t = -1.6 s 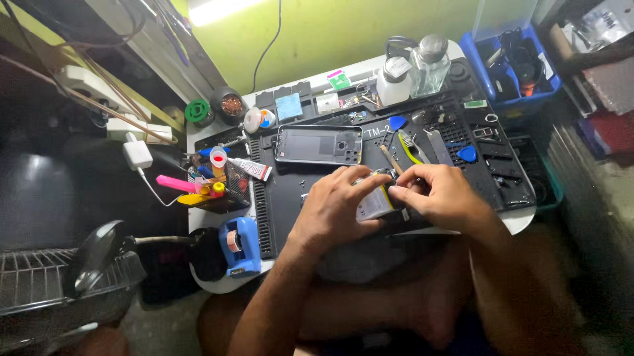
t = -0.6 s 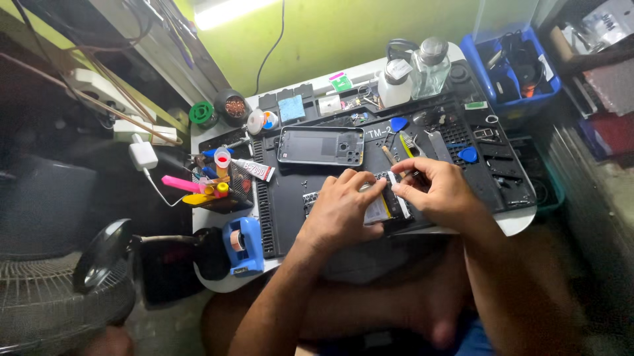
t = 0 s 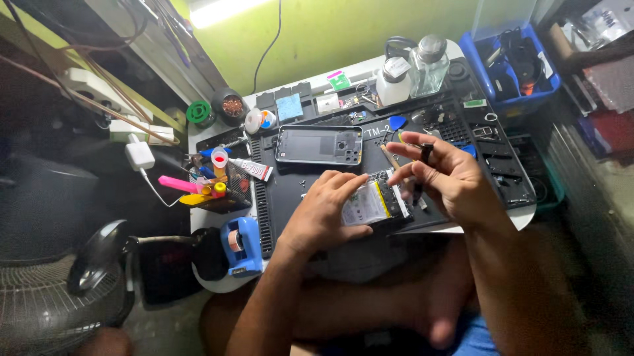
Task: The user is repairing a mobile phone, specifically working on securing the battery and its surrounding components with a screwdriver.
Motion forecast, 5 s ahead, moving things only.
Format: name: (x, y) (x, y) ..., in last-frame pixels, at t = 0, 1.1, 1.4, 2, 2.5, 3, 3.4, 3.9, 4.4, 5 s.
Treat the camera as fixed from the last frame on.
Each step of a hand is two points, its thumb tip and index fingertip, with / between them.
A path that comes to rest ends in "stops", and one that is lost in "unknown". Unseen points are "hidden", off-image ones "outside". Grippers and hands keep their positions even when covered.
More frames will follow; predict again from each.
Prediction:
black and silver precision screwdriver: (421, 172) (410, 166) (409, 166) (415, 170) (414, 171) (426, 162) (357, 181) (326, 174) (343, 172) (353, 173)
left hand: (361, 238)/(365, 183) (369, 235)/(364, 194) (370, 235)/(364, 194) (359, 236)/(350, 194) (366, 232)/(358, 195) (300, 201)/(301, 185) (285, 194)/(293, 176) (287, 193)/(296, 178) (328, 192)/(316, 185) (322, 191)/(321, 187)
right hand: (414, 162)/(405, 135) (407, 152)/(395, 149) (406, 153)/(395, 151) (416, 147)/(405, 162) (414, 149)/(403, 163) (430, 148)/(413, 153) (359, 179)/(355, 174) (321, 172)/(317, 171) (352, 166)/(344, 163) (365, 164)/(353, 163)

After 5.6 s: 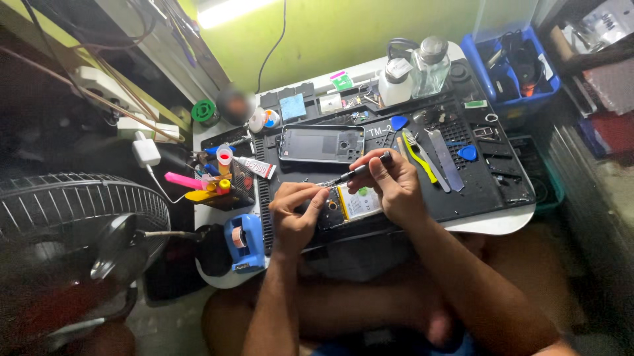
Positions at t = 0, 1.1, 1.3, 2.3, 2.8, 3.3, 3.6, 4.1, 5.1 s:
black and silver precision screwdriver: (357, 171) (422, 139) (423, 142) (406, 152) (406, 153) (407, 152) (405, 151) (391, 156) (391, 154)
left hand: (328, 193)/(328, 192) (359, 231)/(343, 188) (357, 232)/(342, 190) (356, 234)/(342, 192) (356, 234)/(342, 190) (357, 234)/(343, 193) (356, 234)/(342, 192) (285, 189)/(285, 176) (306, 189)/(307, 190)
right hand: (375, 156)/(365, 158) (408, 140)/(415, 132) (403, 142)/(412, 136) (384, 159)/(392, 150) (385, 159)/(392, 150) (383, 158)/(392, 151) (382, 157)/(395, 140) (382, 160)/(382, 149) (386, 160)/(383, 147)

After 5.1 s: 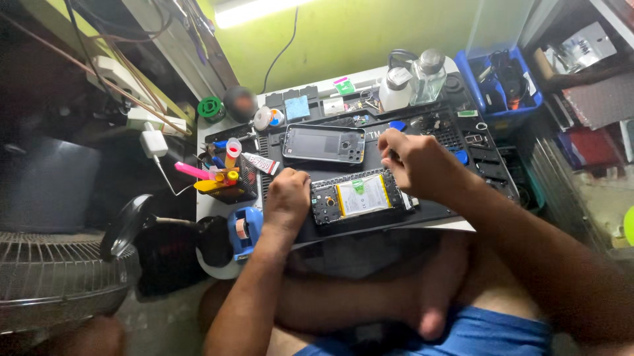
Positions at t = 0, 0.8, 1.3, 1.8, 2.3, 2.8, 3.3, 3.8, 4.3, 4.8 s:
black and silver precision screwdriver: (392, 156) (387, 161) (390, 156) (393, 154) (388, 156) (395, 158) (394, 173) stops
left hand: (308, 188)/(309, 188) (305, 184)/(304, 187) (304, 182)/(300, 181) (306, 174)/(298, 180) (304, 177)/(300, 180) (311, 176)/(312, 182) (352, 192)/(352, 193) (351, 191)/(351, 192) (351, 191)/(351, 191) (359, 199)/(356, 190)
right hand: (388, 161)/(385, 149) (383, 165)/(385, 164) (384, 160)/(383, 153) (390, 160)/(393, 152) (388, 163)/(390, 156) (393, 164)/(387, 146) (386, 173)/(401, 154) (384, 178)/(397, 158) (384, 179)/(395, 159) (385, 175)/(397, 153)

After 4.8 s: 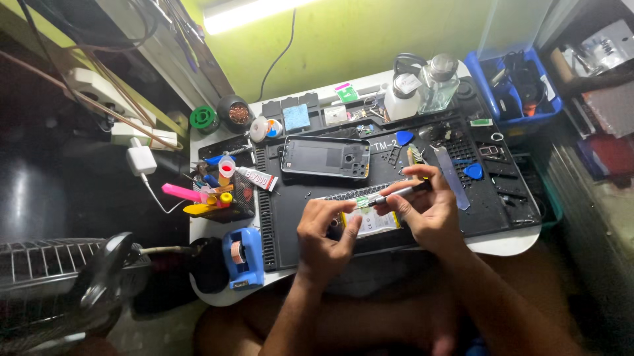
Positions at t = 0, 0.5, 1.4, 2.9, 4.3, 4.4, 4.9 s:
black and silver precision screwdriver: (398, 193) (451, 188) (426, 211) (419, 210) (407, 196) (401, 196) (400, 194)
left hand: (363, 221)/(360, 211) (381, 236)/(372, 216) (377, 234)/(371, 217) (307, 203)/(308, 203) (356, 214)/(355, 213) stops
right hand: (391, 195)/(404, 170) (432, 193)/(435, 160) (415, 215)/(406, 195) (420, 221)/(413, 207) (399, 191)/(412, 172) (389, 190)/(404, 172) (398, 187)/(408, 175)

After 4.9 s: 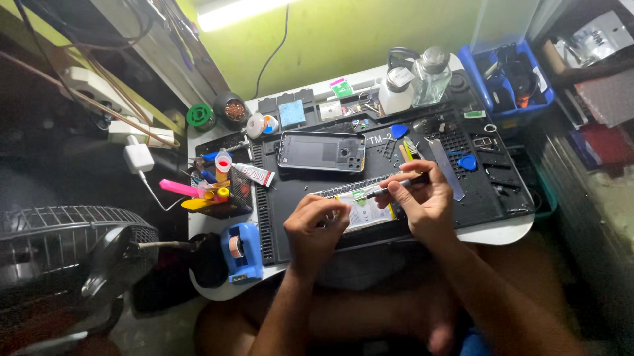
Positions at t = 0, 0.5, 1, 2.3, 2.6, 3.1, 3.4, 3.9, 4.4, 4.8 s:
black and silver precision screwdriver: (395, 186) (395, 188) (393, 189) (391, 192) (391, 192) (389, 194) (396, 189) (433, 176) (425, 175) (422, 176)
left hand: (352, 204)/(349, 207) (353, 208)/(354, 206) (351, 210)/(357, 211) (348, 211)/(355, 211) (350, 213)/(355, 212) (350, 215)/(354, 212) (360, 219)/(360, 194) (375, 234)/(369, 206) stops
right hand: (392, 179)/(403, 167) (390, 181)/(400, 168) (387, 184)/(398, 168) (384, 188)/(393, 171) (383, 188)/(393, 171) (375, 201)/(390, 169) (381, 196)/(410, 147) (413, 178)/(422, 143) (410, 182)/(416, 151) (409, 184)/(410, 154)

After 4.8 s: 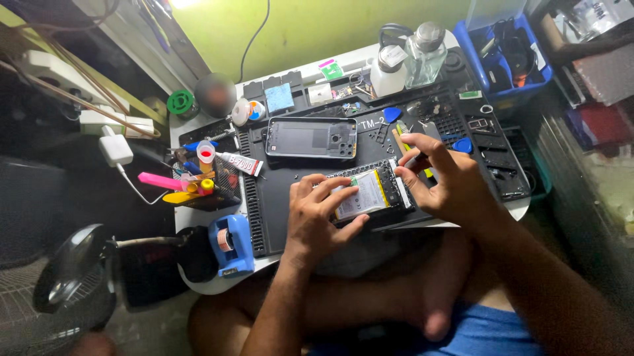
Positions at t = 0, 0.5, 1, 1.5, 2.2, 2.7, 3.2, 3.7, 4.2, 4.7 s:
black and silver precision screwdriver: (414, 161) (405, 162) (400, 156) (394, 162) (392, 158) (389, 153) (387, 155) (389, 158) (383, 149) (386, 149)
left hand: (365, 221)/(358, 196) (275, 188)/(281, 173) (296, 188)/(295, 186) (293, 183)/(292, 183) (291, 170)/(287, 177) (291, 170)/(289, 176) (295, 172)/(293, 173) (293, 169)/(291, 171) (293, 170)/(290, 172) (293, 172)/(292, 176)
right hand: (401, 170)/(400, 138) (398, 164)/(402, 163) (398, 166)/(396, 153) (391, 171)/(385, 156) (387, 168)/(388, 155) (383, 164)/(385, 149) (391, 164)/(385, 149) (386, 168)/(387, 151) (385, 156)/(382, 138) (385, 160)/(387, 144)

